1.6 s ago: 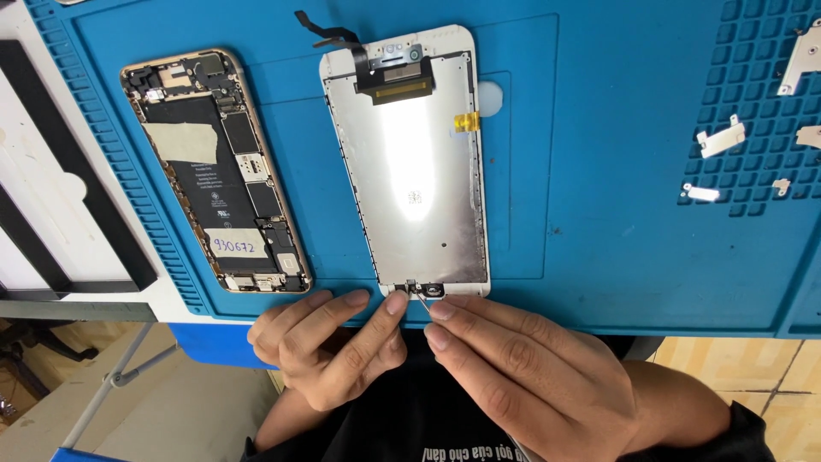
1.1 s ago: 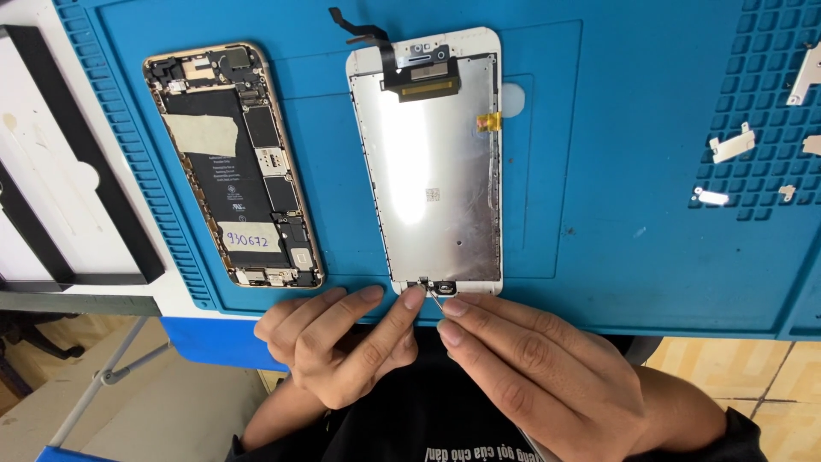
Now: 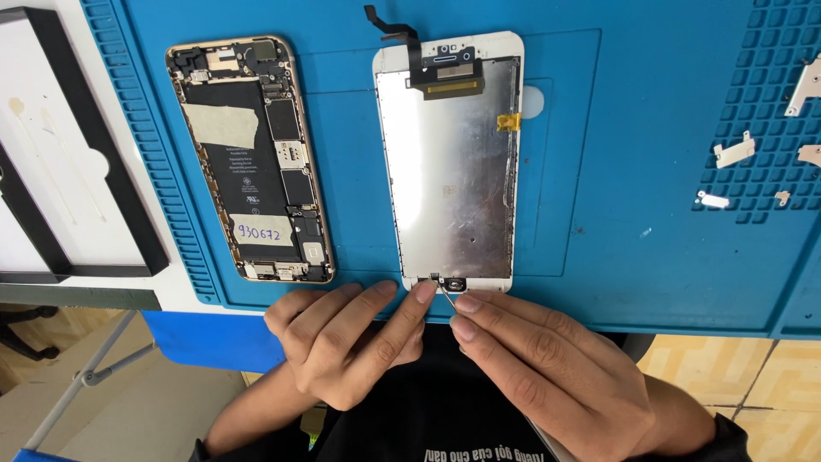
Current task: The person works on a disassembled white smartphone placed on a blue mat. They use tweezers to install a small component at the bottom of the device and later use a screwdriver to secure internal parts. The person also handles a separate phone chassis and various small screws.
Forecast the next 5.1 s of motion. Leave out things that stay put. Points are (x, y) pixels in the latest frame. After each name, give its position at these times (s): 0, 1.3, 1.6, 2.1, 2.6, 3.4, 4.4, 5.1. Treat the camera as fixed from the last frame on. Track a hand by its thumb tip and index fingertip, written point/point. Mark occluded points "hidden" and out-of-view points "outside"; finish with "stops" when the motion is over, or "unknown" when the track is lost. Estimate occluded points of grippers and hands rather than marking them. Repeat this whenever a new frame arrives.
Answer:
metal tweezers with orange-taped end: (508, 388) (514, 397) (514, 396) (516, 406) (521, 404) (527, 411) (515, 394) (515, 392)
right hand: (472, 355)/(459, 328) (467, 349)/(453, 323) (459, 344)/(454, 324) (461, 341)/(454, 327) (456, 339)/(457, 328) (460, 342)/(460, 330) (463, 345)/(459, 325) (466, 346)/(459, 324)

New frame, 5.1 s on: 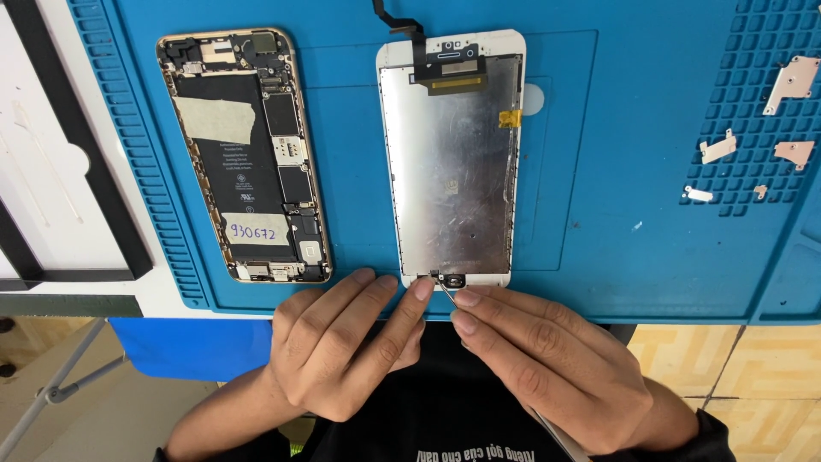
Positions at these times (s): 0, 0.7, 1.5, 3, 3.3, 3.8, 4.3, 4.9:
metal tweezers with orange-taped end: (516, 385) (528, 390) (536, 401) (556, 409) (553, 420) (804, 353) outside outside
left hand: (419, 324)/(427, 288) (423, 322)/(430, 291) (422, 325)/(425, 290) (412, 338)/(406, 311) (411, 341)/(412, 322) (414, 351)/(424, 348) outside unknown
right hand: (465, 342)/(459, 320) (468, 342)/(463, 318) (461, 335)/(458, 318) (457, 353)/(448, 338) (460, 371)/(442, 360) (712, 386)/(664, 379) outside (330, 290)/(463, 198)

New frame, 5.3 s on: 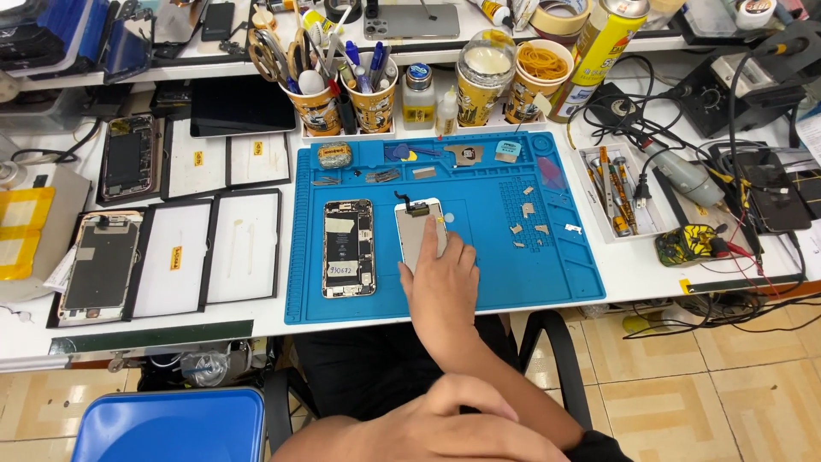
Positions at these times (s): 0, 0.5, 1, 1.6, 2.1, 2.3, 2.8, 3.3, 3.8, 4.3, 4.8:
white phone screen assembly: (418, 239) (418, 242) (420, 239) (421, 250) (417, 255) (418, 255) (417, 256) (412, 262) (413, 264) (413, 265) (418, 257)
left hand: outside outside/(483, 446) (363, 261)/(351, 235) (406, 266)/(386, 226) (400, 273)/(381, 232) (399, 273)/(381, 234) (399, 273)/(381, 233) (403, 260)/(387, 224) (414, 226)/(404, 213) (415, 229)/(402, 210) (381, 250)/(357, 220)
right hand: (400, 264)/(433, 217) (406, 260)/(447, 205) (435, 243)/(439, 214) (442, 254)/(442, 224) (440, 260)/(439, 230) (440, 262)/(439, 230) (440, 262)/(438, 232) (437, 269)/(434, 239) (440, 270)/(436, 241) (440, 270)/(436, 242) (440, 258)/(437, 228)

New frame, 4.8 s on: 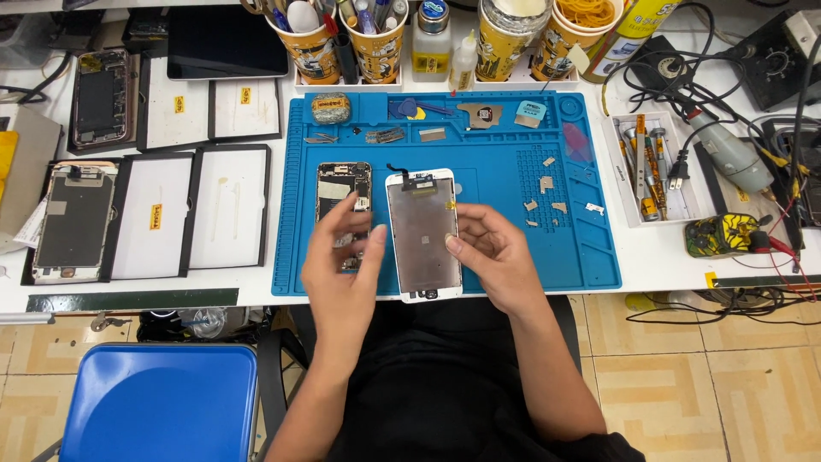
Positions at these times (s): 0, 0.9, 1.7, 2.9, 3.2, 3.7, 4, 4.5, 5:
white phone screen assembly: (425, 235) (425, 267) (421, 288) (402, 313) (394, 317) (400, 331) (404, 342) (393, 334) (377, 344)
small flat metal blade: (432, 133) (432, 133) (432, 133) hidden hidden (475, 284) (483, 310) (470, 324) (468, 347)
left hand: (383, 232)/(357, 196) (423, 257)/(466, 227) (411, 273)/(414, 236) (406, 292)/(404, 255) (403, 294)/(400, 264) (416, 315)/(402, 287) (415, 320)/(404, 298) (412, 320)/(411, 321) (398, 338)/(381, 328)
right hand: (449, 241)/(448, 206) (435, 317)/(431, 267) (443, 324)/(439, 275) (428, 141)/(431, 133) (427, 134)/(435, 132) (480, 281)/(474, 264) (484, 312)/(483, 304) (468, 325)/(471, 311) (461, 344)/(476, 343)

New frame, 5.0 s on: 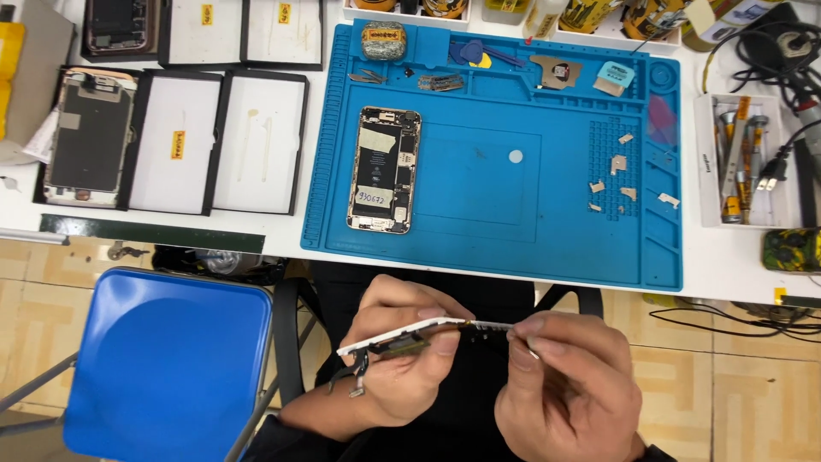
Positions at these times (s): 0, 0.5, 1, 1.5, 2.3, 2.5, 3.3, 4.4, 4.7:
white phone screen assembly: (430, 334) (421, 357) (415, 348) (409, 340) (407, 332) (404, 330) (425, 310) (451, 327) (465, 342)
metal tweezers with orange-taped end: (735, 148) (735, 148) (735, 148) (735, 148) (735, 148) (735, 148) (735, 148) outside outside
small flat metal blade: (527, 348) (472, 364) (468, 352) (462, 339) (462, 327) (460, 324) (470, 61) hidden hidden
left hand: (455, 331)/(436, 315) (452, 358)/(431, 340) (451, 348)/(439, 333) (448, 332)/(430, 325) (443, 321)/(425, 321) (441, 318)/(426, 318) (434, 277)/(430, 255) (460, 293)/(462, 265) (476, 305)/(486, 279)
right hand: (518, 342)/(539, 345) (464, 363)/(492, 369) (469, 360)/(488, 353) (462, 347)/(479, 337) (463, 330)/(478, 320) (460, 332)/(477, 320) (477, 69)/(475, 67) outside outside/(815, 310)

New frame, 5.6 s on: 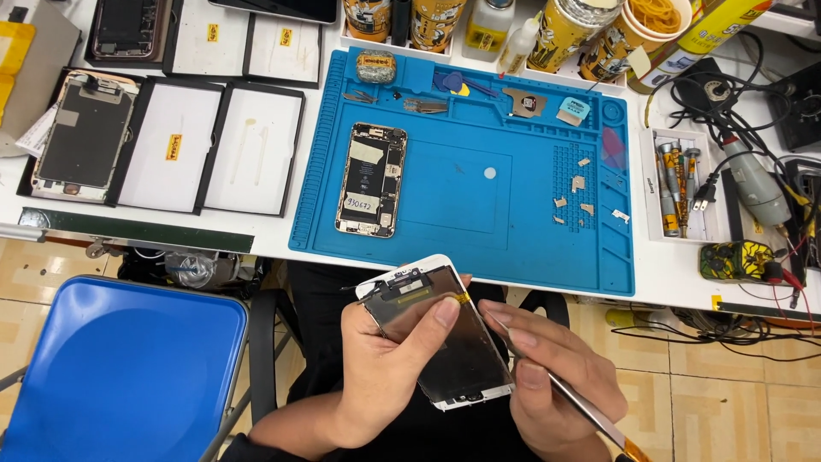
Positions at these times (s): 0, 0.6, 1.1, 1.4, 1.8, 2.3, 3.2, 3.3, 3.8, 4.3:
white phone screen assembly: (436, 334) (443, 342) (446, 340) (445, 340) (446, 339) (449, 335) (449, 335) (449, 330) (429, 306) (433, 312)
metal tweezers with orange-taped end: (567, 389) (563, 380) (561, 380) (558, 378) (552, 375) (542, 378) (579, 350) (596, 337) (509, 289) (489, 288)
left hand: (451, 304)/(460, 283) (451, 302)/(462, 285) (450, 300)/(461, 286) (450, 298)/(460, 284) (449, 296)/(460, 280) (451, 289)/(465, 272) (456, 292)/(467, 273) (455, 292)/(466, 272) (454, 280)/(452, 262) (455, 283)/(449, 265)
right hand: (527, 359)/(517, 332) (517, 354)/(508, 330) (513, 350)/(504, 330) (511, 347)/(499, 327) (509, 346)/(499, 324) (489, 351)/(493, 315) (546, 326)/(521, 295) (569, 318)/(538, 287) (473, 281)/(463, 257) (473, 282)/(465, 268)

